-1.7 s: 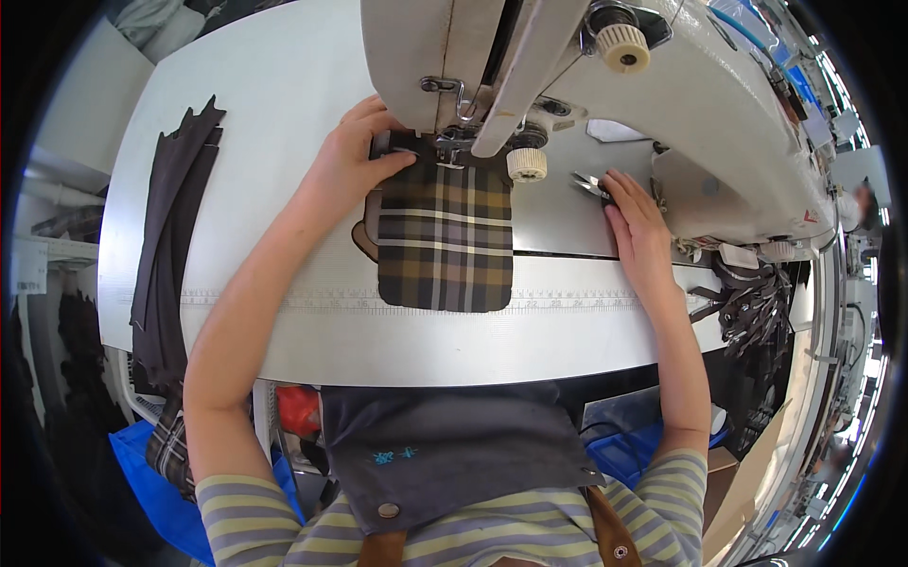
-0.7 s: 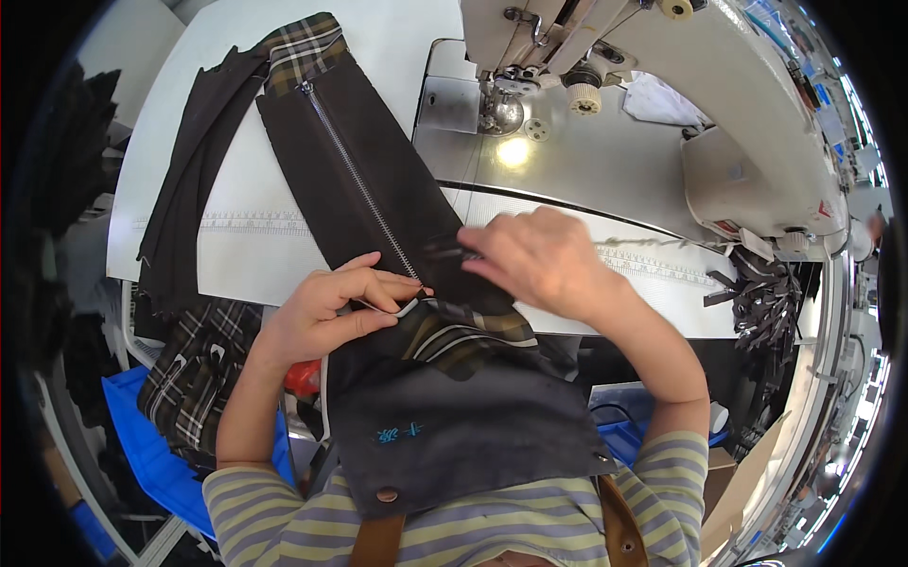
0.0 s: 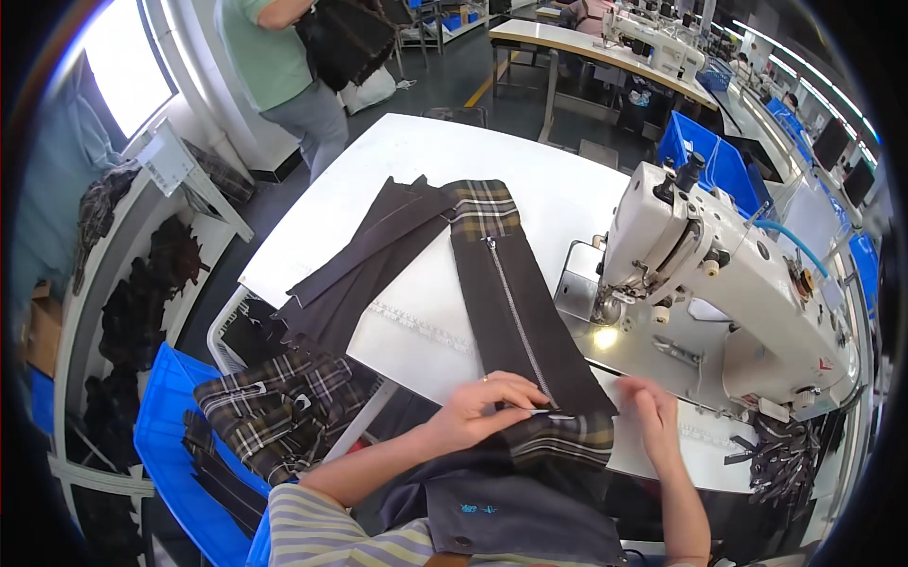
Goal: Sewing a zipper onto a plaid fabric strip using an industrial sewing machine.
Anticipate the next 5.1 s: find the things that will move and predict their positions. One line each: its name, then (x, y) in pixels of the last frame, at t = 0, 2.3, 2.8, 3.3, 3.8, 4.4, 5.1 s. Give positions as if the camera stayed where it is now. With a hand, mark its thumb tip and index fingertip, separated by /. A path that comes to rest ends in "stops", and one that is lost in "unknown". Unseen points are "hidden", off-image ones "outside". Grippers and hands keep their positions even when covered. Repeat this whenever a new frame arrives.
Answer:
plaid fabric panel with slit: hidden (213, 389) (431, 417) (539, 371) (546, 349) (548, 329) (584, 345)
left hand: (524, 413)/(528, 411) (210, 337)/(210, 335) (464, 233)/(467, 224) (510, 338)/(515, 300) (530, 279)/(544, 234) (574, 271)/(578, 269) (575, 323)/(584, 302)
right hand: (627, 397)/(624, 380) (703, 338)/(708, 320) (512, 383)/(485, 301) (569, 412)/(581, 366) (576, 408)/(559, 369) (586, 349)/(578, 326) (616, 314)/(618, 311)

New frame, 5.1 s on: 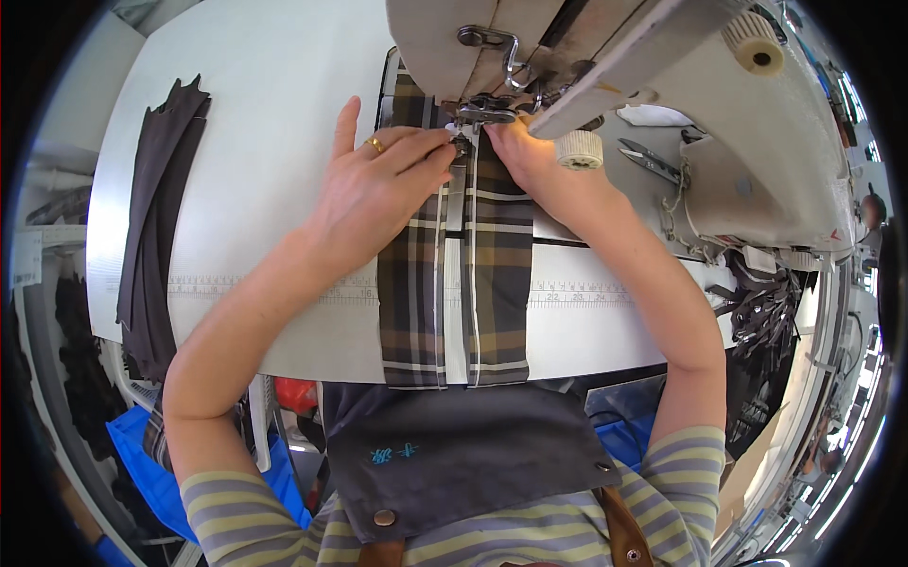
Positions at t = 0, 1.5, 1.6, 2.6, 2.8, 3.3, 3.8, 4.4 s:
dark zipper with metal teeth: hidden (577, 310) (568, 308) (457, 294) (465, 282) (462, 271) (462, 264) (463, 263)
left hand: (437, 183)/(441, 146) (526, 350)/(537, 334) (515, 351)/(528, 338) (430, 447)/(442, 432) (410, 365)/(416, 349) (414, 170)/(426, 159) (417, 182)/(437, 164) (423, 187)/(438, 162)
right hand: (504, 145)/(506, 140) (559, 359)/(564, 332) (552, 359)/(556, 330) (481, 192)/(461, 177) (486, 190)/(476, 177) (481, 192)/(466, 179) (495, 203)/(471, 180) (495, 197)/(472, 177)

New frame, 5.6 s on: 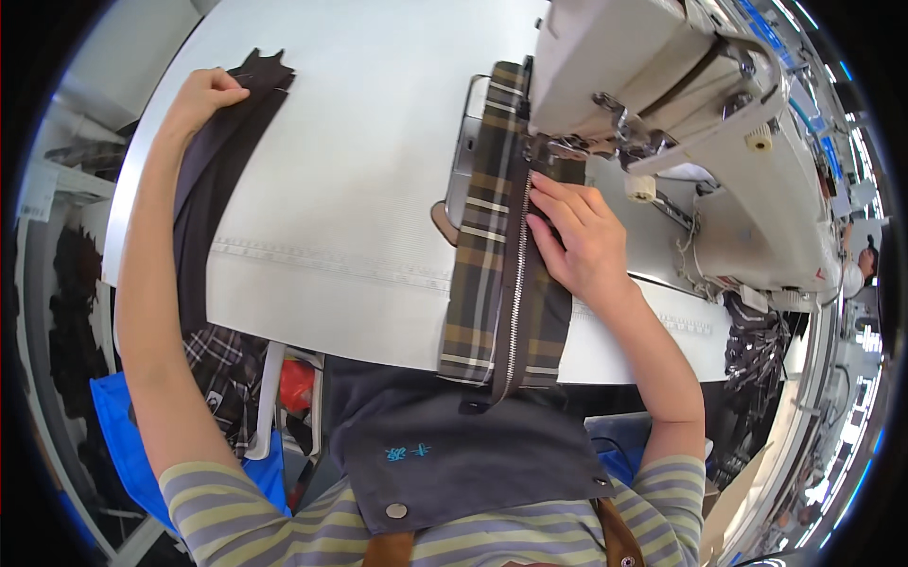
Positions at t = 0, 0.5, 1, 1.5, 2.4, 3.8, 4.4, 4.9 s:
plaid fabric panel with slit: (508, 238) (508, 238) (508, 238) (508, 238) (508, 238) (541, 254) stops
dark fabric strip: (200, 177) (197, 186) (371, 283) (427, 269) (465, 264) hidden (464, 268) (462, 262)
left hand: (245, 91)/(235, 93) (230, 86)/(221, 89) (323, 290)/(356, 244) (410, 230)/(456, 193) (474, 203)/(514, 187) unknown
right hand: (537, 216)/(537, 191) (529, 224)/(529, 195) (528, 220)/(528, 192) (534, 228)/(532, 196) (529, 230)/(535, 198) (529, 227)/(538, 185) (539, 220)/(551, 184) (844, 288)/(837, 281)

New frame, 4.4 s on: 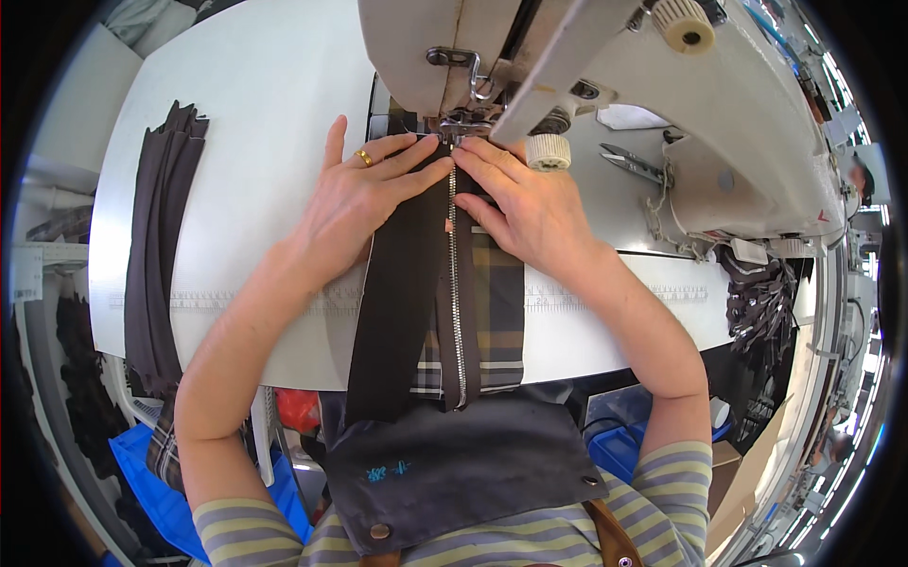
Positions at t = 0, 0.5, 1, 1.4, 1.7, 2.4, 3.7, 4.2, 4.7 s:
plaid fabric panel with slit: (475, 247) (473, 242) (472, 241) (473, 244) (472, 243) (473, 238) (482, 261) (487, 274) (487, 270)
dark zipper with metal teeth: (455, 274) (448, 272) (443, 271) (451, 274) (451, 273) (455, 266) (453, 286) (468, 294) (467, 290)
dark fabric strip: (397, 276) (392, 271) (390, 269) (397, 277) (395, 276) (402, 277) (411, 282) (410, 294) (412, 292)
left hand: (408, 210)/(440, 159) (371, 199)/(441, 160) (364, 203)/(436, 159) (412, 223)/(435, 164) (384, 213)/(436, 163) (397, 215)/(438, 173) (395, 392)/(422, 362) (401, 388)/(419, 359) (421, 396)/(429, 367)
right hand: (467, 206)/(469, 165) (843, 214)/(834, 207) (582, 201)/(571, 166) (498, 186)/(472, 163) (516, 156)/(522, 157) (524, 163)/(532, 162) (483, 394)/(455, 381) (470, 395)/(455, 379) (468, 396)/(454, 380)

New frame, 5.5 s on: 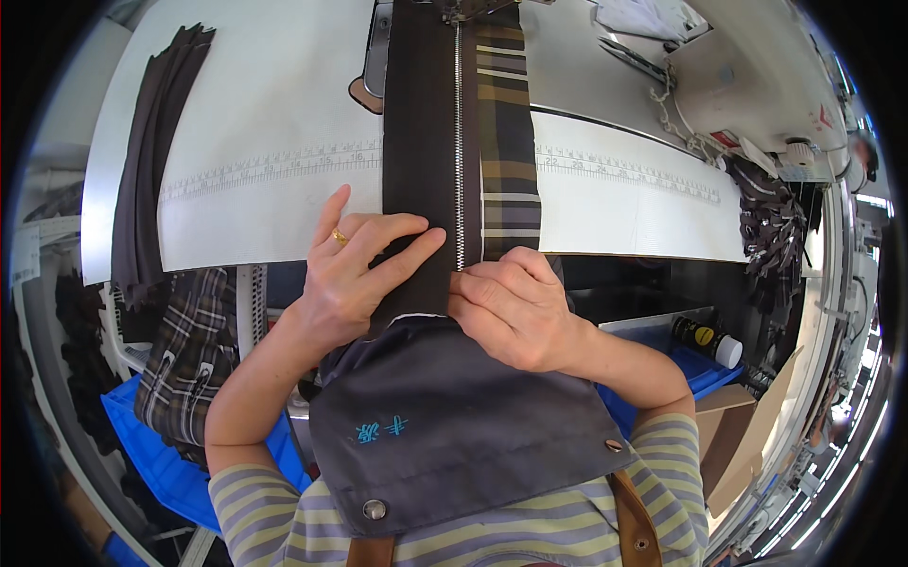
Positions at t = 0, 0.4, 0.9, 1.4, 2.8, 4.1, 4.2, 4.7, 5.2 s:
plaid fabric panel with slit: (491, 149) (489, 135) (490, 121) (492, 130) (456, 140) (452, 99) (454, 99) (451, 105) (446, 106)
dark zipper with metal teeth: (460, 163) (462, 148) (457, 141) (460, 138) (458, 54) (456, 35) stops
dark fabric strip: (418, 159) (421, 150) (418, 151) (420, 147) (419, 25) (417, 9) stops
left hand: (398, 272)/(430, 232) (395, 272)/(429, 232) (418, 120)/(431, 72) (432, 99)/(440, 56) (432, 90)/(446, 45) (426, 54)/(443, 38) (428, 53)/(445, 39) (431, 55)/(441, 38) (428, 47)/(439, 35)
right hand: (464, 310)/(455, 296) (482, 255)/(459, 205) (483, 281)/(456, 248) (488, 276)/(459, 243) (476, 119)/(455, 76) (505, 29)/(495, 37) (498, 20)/(488, 36) (470, 55)/(464, 35) (455, 51)/(476, 48)

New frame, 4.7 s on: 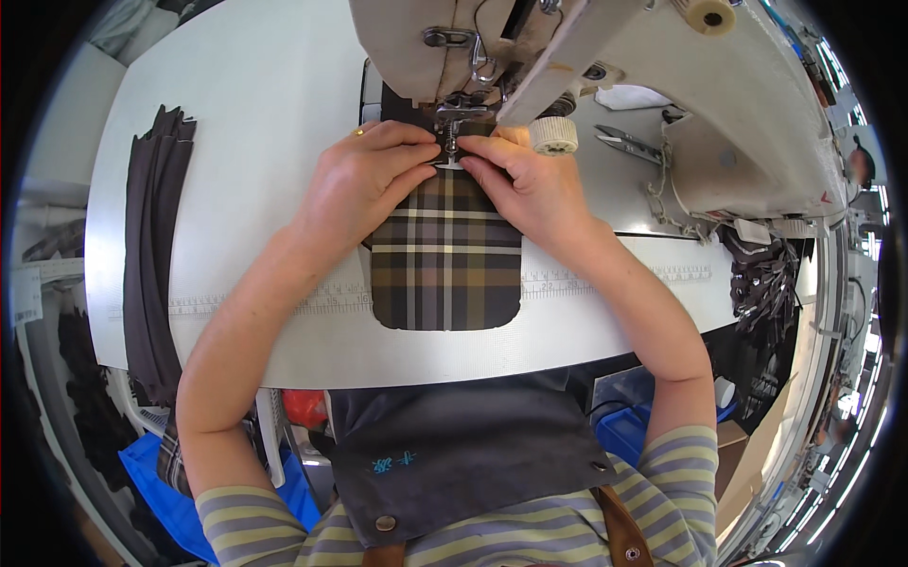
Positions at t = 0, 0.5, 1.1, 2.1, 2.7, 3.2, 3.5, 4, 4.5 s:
plaid fabric panel with slit: (447, 224) (442, 223) (442, 226) (439, 205) (431, 213) (427, 213) (426, 213) (435, 222) (434, 207)
dark fabric strip: (404, 109) (404, 104) (400, 95) (388, 120) (391, 129) (389, 130) (388, 138) (401, 113) (399, 101)
left hand: (424, 168)/(433, 147) (420, 156)/(431, 142) (426, 145)/(428, 132) (422, 129)/(420, 126) (425, 137)/(425, 132) (425, 142)/(423, 138) (417, 149)/(423, 143) (400, 170)/(426, 158) (400, 150)/(428, 141)
right hand: (465, 163)/(458, 139) (448, 158)/(470, 153) (456, 160)/(476, 150) (464, 285)/(453, 263) (411, 281)/(402, 195) (407, 287)/(390, 191) (411, 291)/(389, 204) (490, 182)/(444, 159) (488, 173)/(452, 145)

